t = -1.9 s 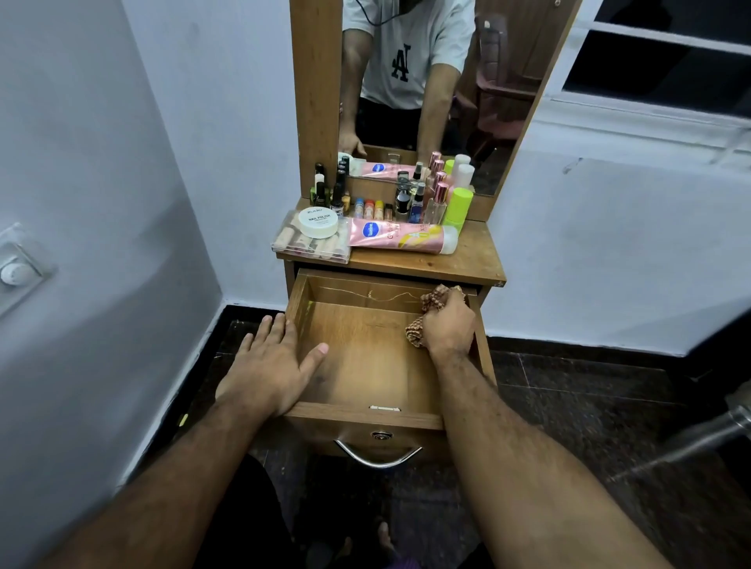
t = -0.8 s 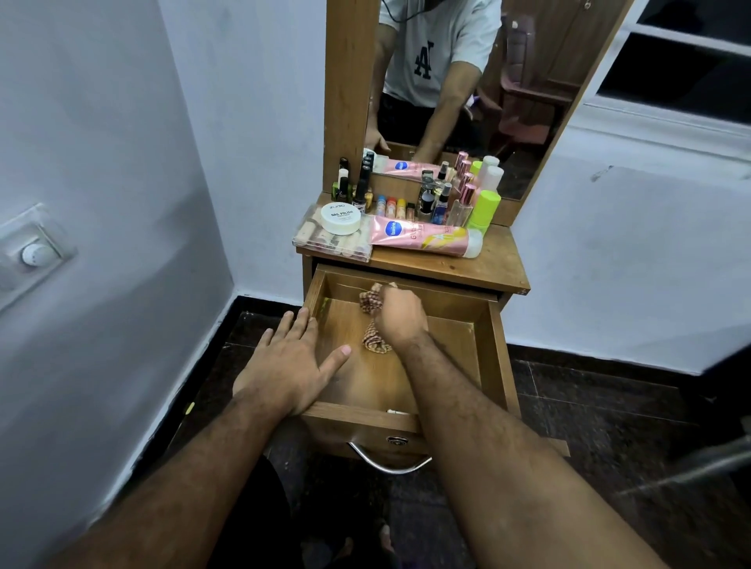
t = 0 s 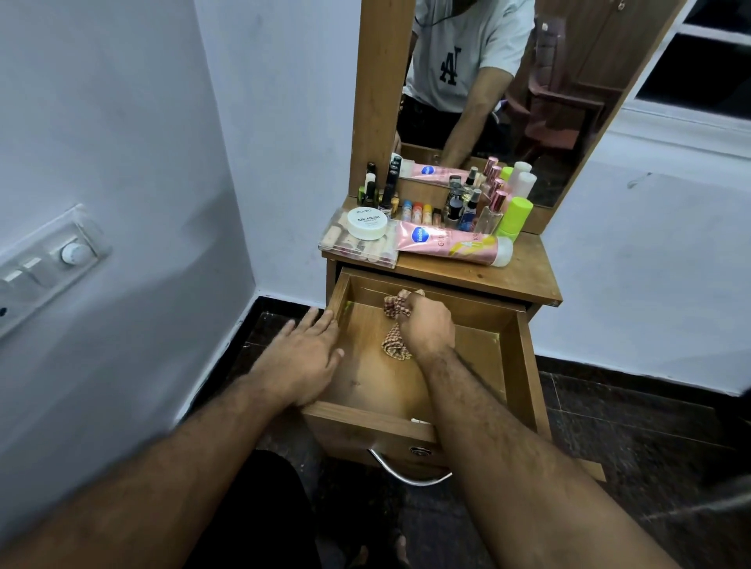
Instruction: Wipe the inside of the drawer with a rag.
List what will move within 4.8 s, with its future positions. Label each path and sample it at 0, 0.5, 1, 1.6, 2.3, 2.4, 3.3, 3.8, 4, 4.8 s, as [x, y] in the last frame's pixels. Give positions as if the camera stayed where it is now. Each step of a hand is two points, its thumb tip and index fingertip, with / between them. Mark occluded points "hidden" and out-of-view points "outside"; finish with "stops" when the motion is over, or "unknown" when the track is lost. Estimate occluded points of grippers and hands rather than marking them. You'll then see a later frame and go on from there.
checkered rag: [397, 325] [354, 321] [359, 309] [360, 310] [361, 300] [360, 300] [354, 314] [350, 306] [351, 327] [348, 381]
left hand: [342, 342]/[335, 307] [331, 352]/[334, 313] [328, 351]/[334, 313] [330, 349]/[334, 311] [328, 351]/[334, 310] [327, 353]/[334, 310] [321, 345]/[325, 313] [323, 346]/[326, 316] [324, 345]/[328, 317] [327, 342]/[329, 327]
right hand: [404, 314]/[404, 305] [369, 307]/[369, 306] [378, 318]/[368, 305] [371, 320]/[371, 323] [373, 286]/[371, 269] [368, 296]/[365, 278] [368, 313]/[358, 292] [356, 303]/[349, 269] [354, 323]/[351, 301] [343, 366]/[336, 350]

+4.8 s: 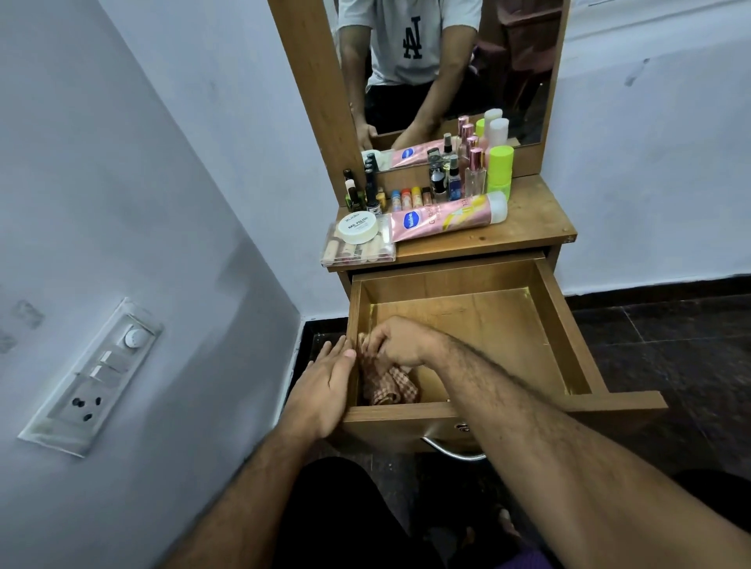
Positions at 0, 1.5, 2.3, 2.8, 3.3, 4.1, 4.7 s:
checkered rag: [385, 378] [376, 389] [399, 393] [376, 400] [398, 385] [379, 390] [498, 388]
left hand: [349, 348]/[352, 334] [361, 358]/[359, 336] [345, 348]/[353, 331] [343, 346]/[351, 331] [343, 341]/[351, 330] [343, 343]/[346, 330] [360, 347]/[349, 328]
right hand: [376, 365]/[364, 352] [392, 383]/[380, 403] [388, 374]/[371, 390] [386, 382]/[365, 399] [376, 388]/[375, 365] [391, 390]/[368, 387] [510, 383]/[483, 392]

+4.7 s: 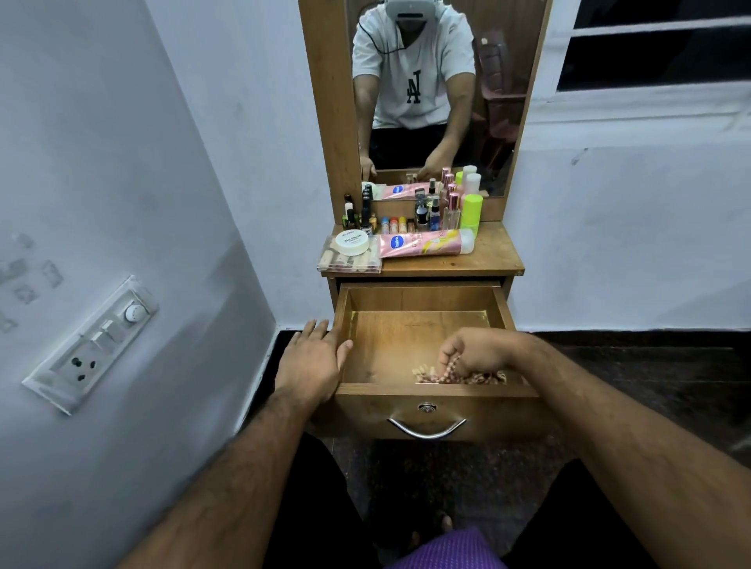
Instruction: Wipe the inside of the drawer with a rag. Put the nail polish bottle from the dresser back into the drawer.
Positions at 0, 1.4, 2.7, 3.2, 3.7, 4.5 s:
checkered rag: [455, 374] [466, 300] [497, 231] stops
left hand: [346, 337]/[337, 324] [466, 282]/[470, 285] [497, 252]/[506, 246] [507, 238]/[506, 225] [389, 240]/[382, 219] [322, 218]/[322, 203]
right hand: [465, 375]/[444, 381] [474, 307]/[483, 298] [509, 233]/[513, 230] [517, 228]/[519, 216] [429, 242]/[436, 227] [395, 215]/[385, 210]

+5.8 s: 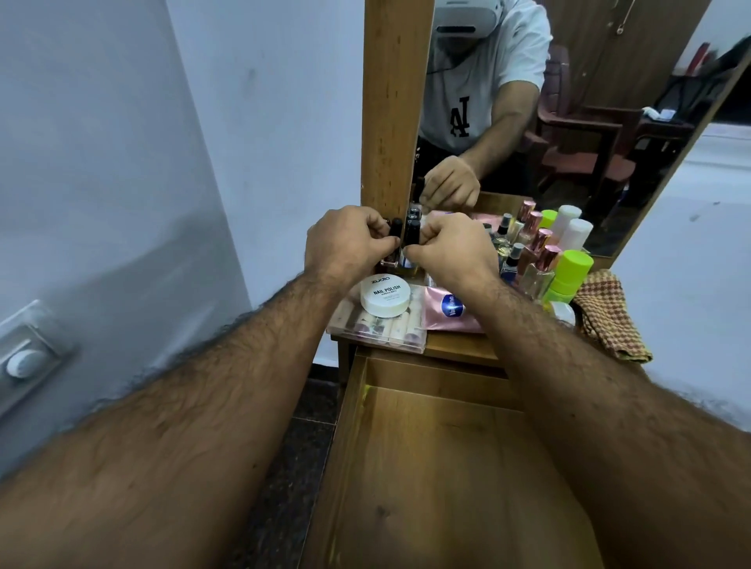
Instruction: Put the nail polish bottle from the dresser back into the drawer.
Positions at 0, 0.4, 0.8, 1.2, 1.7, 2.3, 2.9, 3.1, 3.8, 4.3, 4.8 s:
dark nail polish bottle with black cap: [392, 244] [407, 292] [422, 439] [413, 411] [393, 391] [381, 386] stops
silver nail polish bottle with black cap: [410, 249] [430, 288] [440, 451] [430, 419] [408, 395] [399, 391] stops
left hand: [400, 236]/[388, 237] [414, 277]/[406, 273] [426, 436]/[421, 431] [414, 408]/[407, 405] [390, 406]/[393, 401] [389, 419]/[395, 407] [385, 416]/[389, 401] [388, 414]/[391, 393] [387, 419]/[394, 401] [385, 339]/[379, 325] [398, 244]/[376, 240]
right hand: [405, 247]/[421, 255] [426, 294]/[443, 296] [439, 462]/[450, 460] [429, 425]/[441, 429] [408, 405]/[408, 399] [418, 401]/[404, 387] [411, 399]/[401, 392] [410, 399]/[402, 388] [416, 401]/[404, 393] [446, 344]/[441, 347] [415, 261]/[425, 256]

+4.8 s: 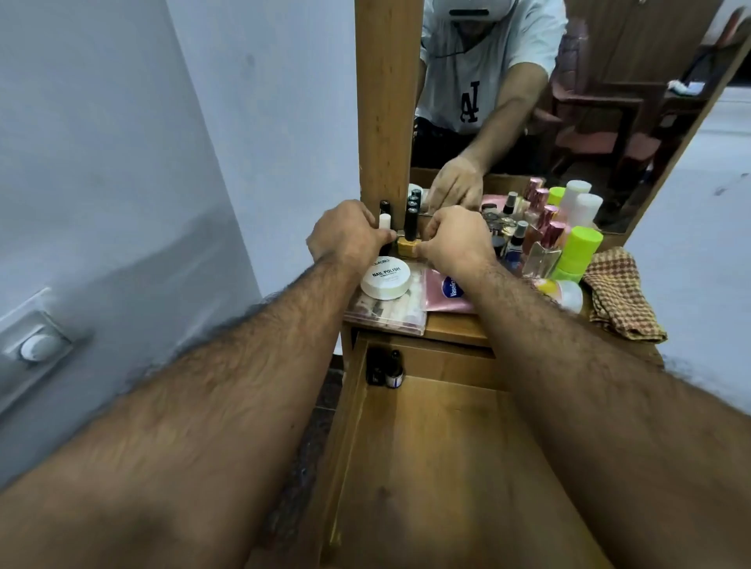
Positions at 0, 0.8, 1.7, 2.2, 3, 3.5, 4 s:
dark nail polish bottle with white cap: [385, 235] [388, 237] [395, 325] [397, 402] [389, 410] [382, 384] [375, 381]
yellow nail polish bottle: [408, 243] [404, 244] [428, 333] [431, 418] [408, 414] [402, 391] [397, 389]
left hand: [397, 226]/[376, 223] [396, 240]/[382, 234] [402, 328]/[392, 319] [391, 403]/[390, 403] [382, 390]/[388, 388] [383, 367]/[379, 361] [376, 369]/[379, 347]
right hand: [415, 243]/[425, 239] [407, 250]/[412, 244] [430, 346]/[437, 335] [438, 431]/[442, 424] [420, 423]/[420, 419] [408, 397]/[409, 398] [402, 396]/[398, 388]

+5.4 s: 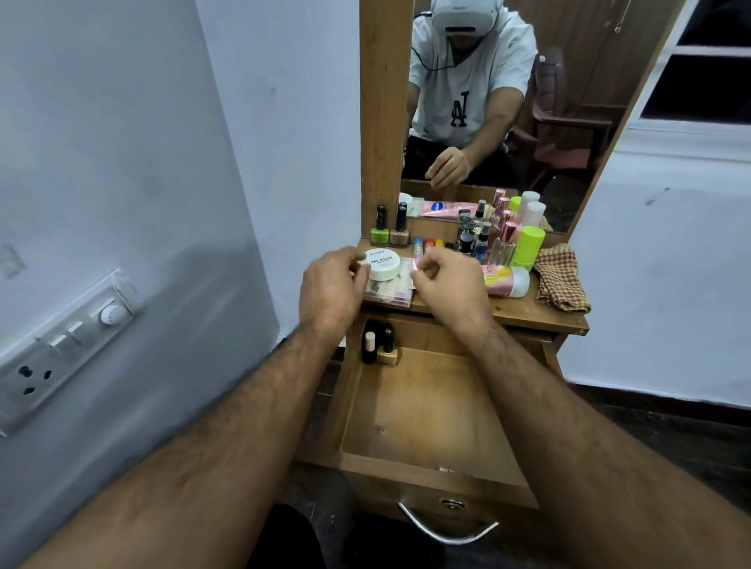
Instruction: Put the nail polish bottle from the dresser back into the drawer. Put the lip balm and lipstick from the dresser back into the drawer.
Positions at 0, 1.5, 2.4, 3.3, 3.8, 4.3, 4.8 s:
green nail polish bottle: [380, 232] [391, 236] [383, 371] [378, 364] stops
beige nail polish bottle: [400, 232] [422, 237] [411, 374] [397, 366] stops
left hand: [366, 260]/[362, 251] [392, 233]/[392, 208] [387, 348]/[387, 341] [370, 342]/[373, 336] [368, 339]/[369, 332] [371, 343]/[370, 331] [379, 331]/[373, 322]
right hand: [414, 270]/[414, 271] [415, 243]/[426, 217] [414, 367]/[418, 354] [400, 367]/[399, 357] [397, 365]/[401, 361] [397, 365]/[404, 357] [416, 353]/[423, 343]

